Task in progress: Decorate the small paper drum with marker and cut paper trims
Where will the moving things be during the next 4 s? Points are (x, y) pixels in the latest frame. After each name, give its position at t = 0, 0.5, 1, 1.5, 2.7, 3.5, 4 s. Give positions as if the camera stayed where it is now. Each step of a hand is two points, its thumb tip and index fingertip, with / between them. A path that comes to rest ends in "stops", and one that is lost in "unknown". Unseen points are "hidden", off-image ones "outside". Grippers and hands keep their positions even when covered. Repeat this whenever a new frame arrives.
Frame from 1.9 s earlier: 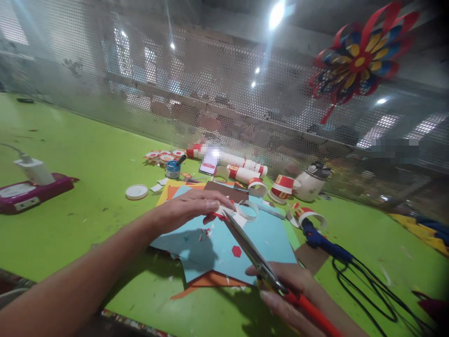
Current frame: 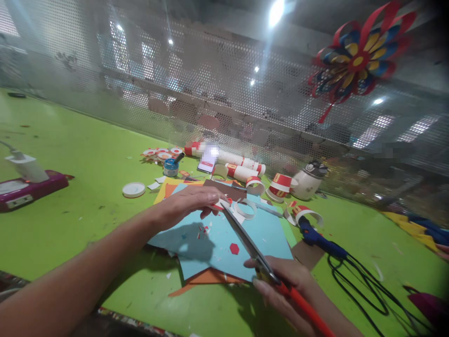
left hand: (220, 197)/(228, 206) (216, 192)/(230, 194) (215, 195)/(233, 192) (220, 208)/(237, 192) (218, 214)/(230, 187) (219, 214)/(234, 191) (219, 214)/(232, 192)
right hand: (256, 279)/(246, 270) (257, 283)/(245, 269) (264, 288)/(252, 270) (268, 284)/(255, 269) (264, 270)/(252, 253) (261, 285)/(250, 273) (263, 288)/(251, 273)

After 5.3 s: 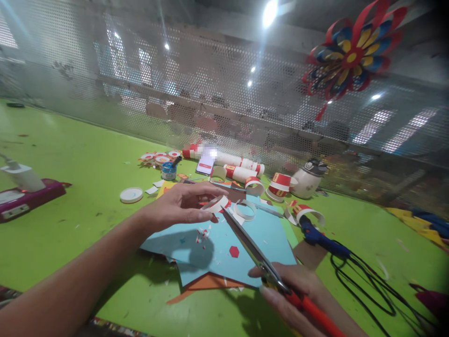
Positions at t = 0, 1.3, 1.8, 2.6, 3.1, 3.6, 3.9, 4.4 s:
large scissors with red and yellow handles: (272, 274) (268, 272) (271, 270) (277, 287) (273, 285) stops
small red and white paper cup drum: (217, 204) (217, 201) (214, 207) (212, 222) stops
left hand: (212, 218)/(225, 196) (212, 210)/(227, 192) (213, 195)/(224, 208) (214, 210)/(220, 225) (212, 212)/(222, 228) (212, 211)/(221, 227) (211, 211)/(217, 227) (214, 214)/(215, 228)
right hand: (265, 288)/(250, 277) (262, 281)/(247, 271) (281, 294)/(259, 279) (292, 294)/(263, 304) (288, 297)/(261, 304) (284, 298)/(261, 304) (282, 298)/(259, 300) (278, 301)/(259, 303)

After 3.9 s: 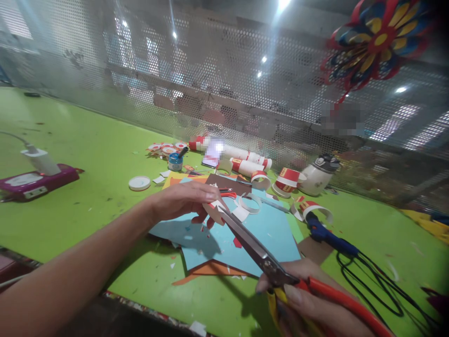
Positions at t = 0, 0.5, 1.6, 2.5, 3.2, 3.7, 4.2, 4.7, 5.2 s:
large scissors with red and yellow handles: (274, 271) (274, 273) (271, 270) (274, 271) (272, 258) (268, 259) (268, 252) (268, 248) (267, 246)
small red and white paper cup drum: (216, 211) (215, 213) (215, 213) (218, 196) (220, 186) (221, 185) (223, 188) (225, 188) (227, 190)
left hand: (217, 200)/(222, 216) (220, 203)/(220, 217) (219, 203)/(221, 216) (219, 191)/(228, 195) (226, 200)/(227, 175) (228, 199)/(230, 171) (224, 200)/(231, 175) stops
right hand: (287, 287)/(262, 289) (282, 290)/(261, 291) (275, 286)/(263, 285) (269, 281)/(258, 281) (265, 262)/(253, 258) (268, 267)/(256, 245) (276, 262)/(266, 238) (277, 259)/(268, 235) (282, 259)/(270, 235)

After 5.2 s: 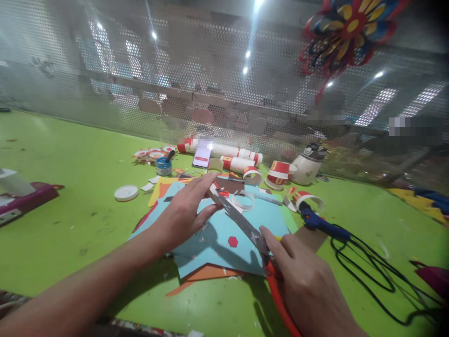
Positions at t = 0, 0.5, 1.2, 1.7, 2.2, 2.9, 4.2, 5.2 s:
large scissors with red and yellow handles: (260, 243) (260, 244) (259, 244) (258, 243) (258, 244) (259, 242) (276, 248) (262, 261)
small red and white paper cup drum: (214, 191) (214, 191) (214, 192) (214, 192) (215, 193) (213, 194) (210, 193) (203, 197)
left hand: (216, 202)/(220, 175) (218, 203)/(220, 175) (215, 202)/(220, 175) (215, 203)/(219, 174) (218, 203)/(220, 175) (215, 204)/(221, 178) (209, 197)/(222, 177) (198, 192)/(224, 188)
right hand: (275, 254)/(263, 231) (272, 255)/(262, 233) (270, 255)/(259, 233) (268, 254)/(258, 232) (266, 255)/(257, 233) (270, 251)/(260, 231) (267, 251)/(258, 238) (270, 288)/(251, 268)

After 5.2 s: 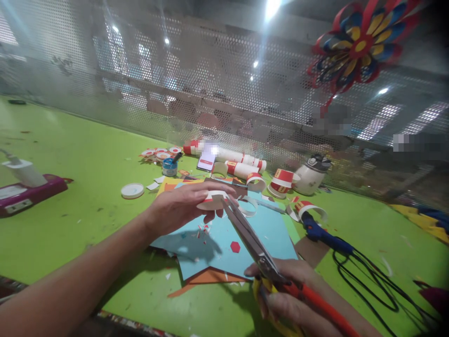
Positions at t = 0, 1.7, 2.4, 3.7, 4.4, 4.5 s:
left hand: (209, 195)/(233, 193) (216, 206)/(231, 186) (220, 203)/(230, 189) stops
right hand: (274, 296)/(255, 275) (270, 294)/(255, 268) (262, 283)/(250, 266) (261, 281)/(248, 266) (258, 277)/(244, 260) (259, 276)/(246, 264)

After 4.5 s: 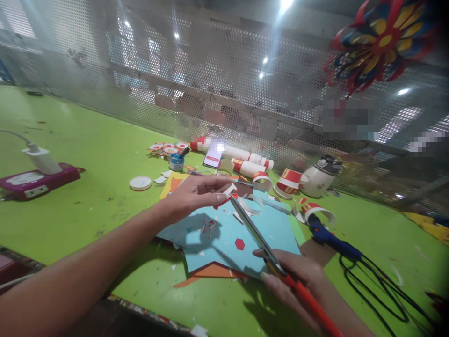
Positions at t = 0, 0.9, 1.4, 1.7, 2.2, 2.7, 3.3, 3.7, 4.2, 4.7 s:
large scissors with red and yellow handles: (274, 262) (274, 263) (277, 260) (280, 250) (289, 237) (292, 237) (290, 234) (288, 216) (279, 199) (279, 204)
small red and white paper cup drum: (228, 194) (228, 194) (226, 195) (226, 192) (226, 192) (233, 193) (233, 198) (236, 203) (249, 197) (253, 207)
left hand: (230, 199)/(239, 185) (230, 199)/(239, 189) (228, 198)/(235, 190) (229, 197)/(235, 185) (233, 200)/(235, 177) (236, 205)/(241, 183) (240, 209)/(245, 188) (241, 212)/(248, 191) (256, 203)/(260, 180) (253, 219)/(261, 193)
right hand: (265, 273)/(251, 261) (265, 274)/(253, 263) (265, 262)/(257, 252) (270, 256)/(265, 247) (280, 248)/(273, 232) (281, 245)/(275, 231) (279, 242)/(275, 227) (272, 224)/(276, 235) (264, 201)/(260, 206) (270, 212)/(259, 205)

